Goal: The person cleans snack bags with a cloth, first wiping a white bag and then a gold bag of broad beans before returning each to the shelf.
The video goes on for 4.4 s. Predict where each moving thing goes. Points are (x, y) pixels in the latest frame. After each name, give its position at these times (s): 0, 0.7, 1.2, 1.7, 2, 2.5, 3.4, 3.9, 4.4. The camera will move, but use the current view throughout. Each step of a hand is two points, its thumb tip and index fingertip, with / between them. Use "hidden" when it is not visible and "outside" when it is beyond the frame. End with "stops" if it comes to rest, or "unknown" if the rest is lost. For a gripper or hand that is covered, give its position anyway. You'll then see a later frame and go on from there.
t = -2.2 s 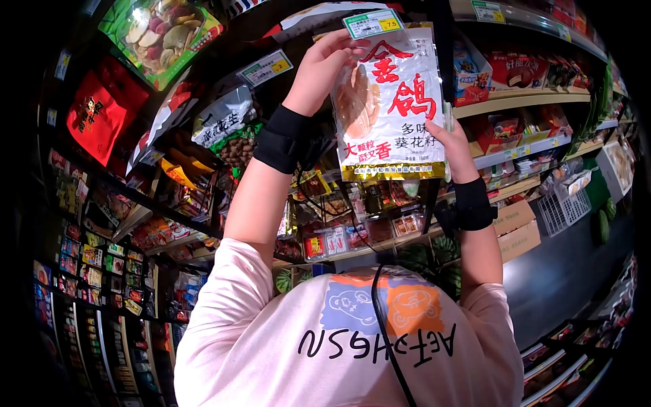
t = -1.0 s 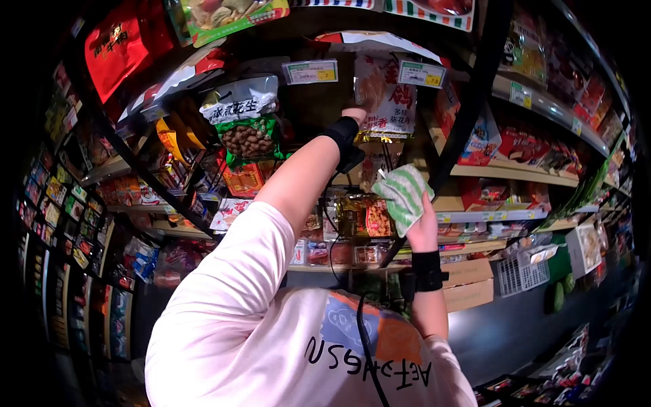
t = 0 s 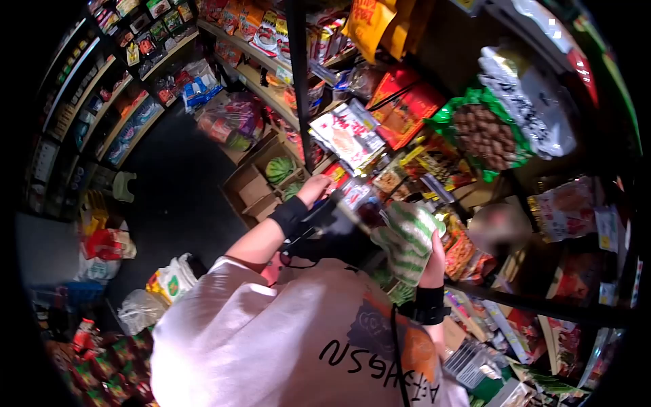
green and white striped cloth: (409, 239) (394, 204) (370, 162) (285, 108) (283, 145) (383, 202) (432, 338) hidden hidden
white sunflower seed bag: (348, 135) (343, 131) (318, 120) (286, 134) (275, 124) (322, 171) (500, 321) (525, 323) (551, 295)
left hand: (329, 178)/(333, 181) (331, 138)/(331, 144) (302, 113)/(311, 110) (261, 123)/(275, 120) (250, 129)/(268, 127) (280, 162)/(290, 160) (514, 281)/(510, 276) (524, 302)/(529, 292) (522, 308)/(539, 273)
right hand: (439, 230)/(416, 218) (421, 198)/(401, 191) (393, 155)/(382, 149) (300, 121)/(291, 104) (292, 170)/(280, 159) (392, 222)/(386, 210) (462, 330)/(461, 306) (504, 353)/(511, 336) (532, 329)/(539, 314)

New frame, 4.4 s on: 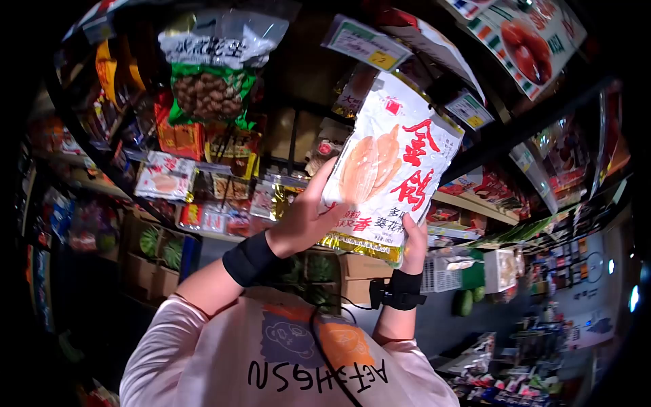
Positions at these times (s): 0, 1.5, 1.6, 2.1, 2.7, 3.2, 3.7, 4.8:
green and white striped cloth: hidden (400, 251) (404, 249) (396, 252) (388, 252) (378, 182) (382, 204) (219, 217)
white sunflower seed bag: (391, 168) (416, 161) (417, 159) (408, 162) (414, 166) (402, 121) (388, 92) (385, 89)
left hand: (347, 207)/(339, 160) (354, 180)/(356, 134) (358, 180)/(358, 135) (350, 185)/(349, 142) (352, 184)/(353, 139) (367, 122)/(372, 103) (340, 115)/(343, 97) (163, 187)/(166, 191)
right hand: (407, 215)/(407, 196) (423, 204)/(419, 189) (424, 201)/(420, 185) (418, 205)/(415, 190) (420, 210)/(415, 196) (417, 143)/(402, 136) (409, 204)/(396, 192) (234, 199)/(237, 194)

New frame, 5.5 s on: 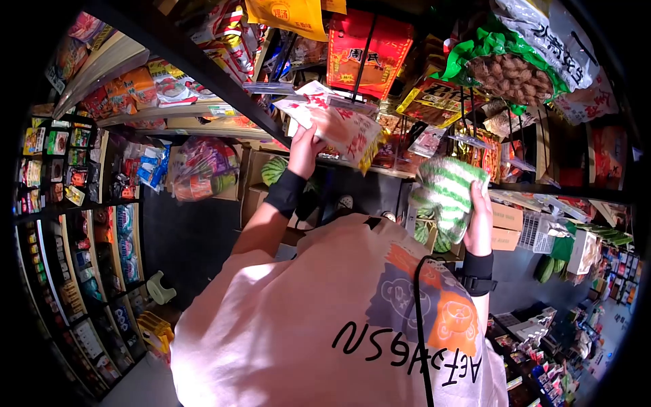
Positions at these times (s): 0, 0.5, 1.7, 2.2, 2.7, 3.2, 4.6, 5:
green and white striped cloth: (448, 195) (414, 152) (528, 224) (577, 258) (589, 240) (599, 233) (598, 227) (600, 235)
white sunflower seed bag: (334, 124) (401, 200) (507, 284) (588, 256) (597, 212) (605, 194) (604, 193) (610, 197)
left hand: (313, 126)/(320, 121) (373, 186)/(383, 171) (425, 371)/(390, 346) (555, 279)/(559, 250) (585, 230)/(584, 204) (588, 212)/(590, 188) (592, 209)/(595, 183) (593, 207)/(593, 182)
right hand: (478, 184)/(472, 173) (402, 197)/(389, 170) (527, 251)/(509, 225) (570, 270)/(572, 243) (582, 236)/(581, 222) (594, 227)/(593, 210) (594, 221)/(593, 204) (597, 227)/(597, 210)

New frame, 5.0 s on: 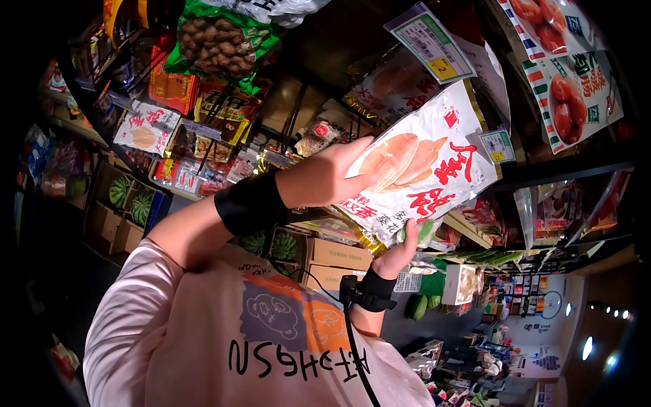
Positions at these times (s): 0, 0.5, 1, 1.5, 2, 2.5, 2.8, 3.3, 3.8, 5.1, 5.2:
green and white striped cloth: (424, 232) (424, 223) (417, 229) (414, 232) (407, 227) (413, 230) (437, 181) (389, 195) (330, 181) (168, 169) (171, 157)
white sunflower seed bag: (419, 168) (416, 159) (411, 164) (407, 169) (409, 166) (410, 165) (397, 145) (402, 95) (406, 91) stops
white sunflower seed bag: (146, 129) (146, 129) (146, 129) (146, 129) (146, 129) (146, 129) (146, 129) (146, 129) (146, 129) (136, 118) (127, 120)
left hand: (370, 178)/(370, 147) (377, 163)/(380, 139) (370, 165)/(377, 141) (369, 156)/(379, 133) (373, 144)/(388, 124) (381, 143)/(393, 125) (390, 110)/(389, 101) (371, 98)/(371, 95) (210, 173)/(222, 179) (130, 123)/(131, 128) (120, 127)/(122, 130)
right hand: (412, 220)/(413, 202) (412, 210)/(412, 194) (407, 219)/(407, 203) (404, 220)/(406, 205) (403, 212)/(402, 198) (410, 214)/(409, 199) (427, 174)/(420, 165) (405, 205)/(401, 195) (358, 197)/(354, 176) (168, 169)/(175, 162) (171, 160)/(177, 151)

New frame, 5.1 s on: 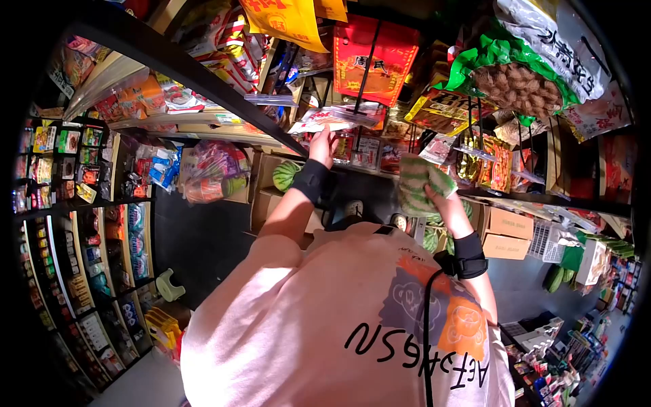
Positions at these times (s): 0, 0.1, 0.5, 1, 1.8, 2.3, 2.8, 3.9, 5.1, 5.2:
green and white striped cloth: (424, 185) (427, 173) (328, 173) (304, 208) (464, 235) (587, 265) hidden (625, 230) (633, 211) (634, 212)
white sunflower seed bag: (336, 119) (332, 125) (334, 189) (338, 212) (409, 325) (597, 278) (612, 241) (622, 211) (635, 210) hidden
left hand: (325, 125)/(329, 130) (320, 134)/(324, 135) (306, 182)/(315, 168) (301, 221)/(304, 205) (317, 398)/(303, 360) (578, 269)/(578, 243) (602, 231)/(601, 213) (622, 214)/(620, 195) (623, 214)/(624, 195) (623, 217)/(626, 197)
right hand: (428, 187)/(427, 175) (431, 179)/(431, 165) (332, 185)/(318, 164) (327, 240)/(305, 225) (465, 238)/(439, 249) (577, 278)/(573, 254) (601, 249)/(598, 235) (625, 224)/(633, 214) unknown

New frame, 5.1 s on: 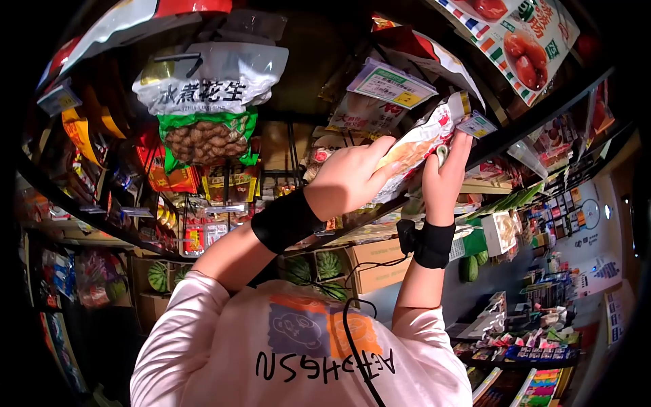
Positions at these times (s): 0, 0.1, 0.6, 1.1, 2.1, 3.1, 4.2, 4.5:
green and white striped cloth: (441, 154) (442, 153) (444, 152) (439, 155) (390, 188) hidden hidden hidden
white sunflower seed bag: (417, 148) (419, 145) (414, 147) (408, 147) (379, 105) stops
left hand: (395, 168)/(391, 148) (397, 170)/(394, 148) (407, 170)/(402, 146) (401, 174)/(395, 150) (362, 95)/(347, 97) (232, 270)/(239, 261) (423, 58)/(423, 17) (179, 242)/(187, 226)
right hand: (438, 155)/(461, 128) (441, 151)/(461, 125) (443, 154)/(466, 130) (438, 154)/(466, 132) (400, 141)/(399, 123) (401, 204)/(405, 196) (435, 234)/(436, 224) (399, 231)/(393, 225)

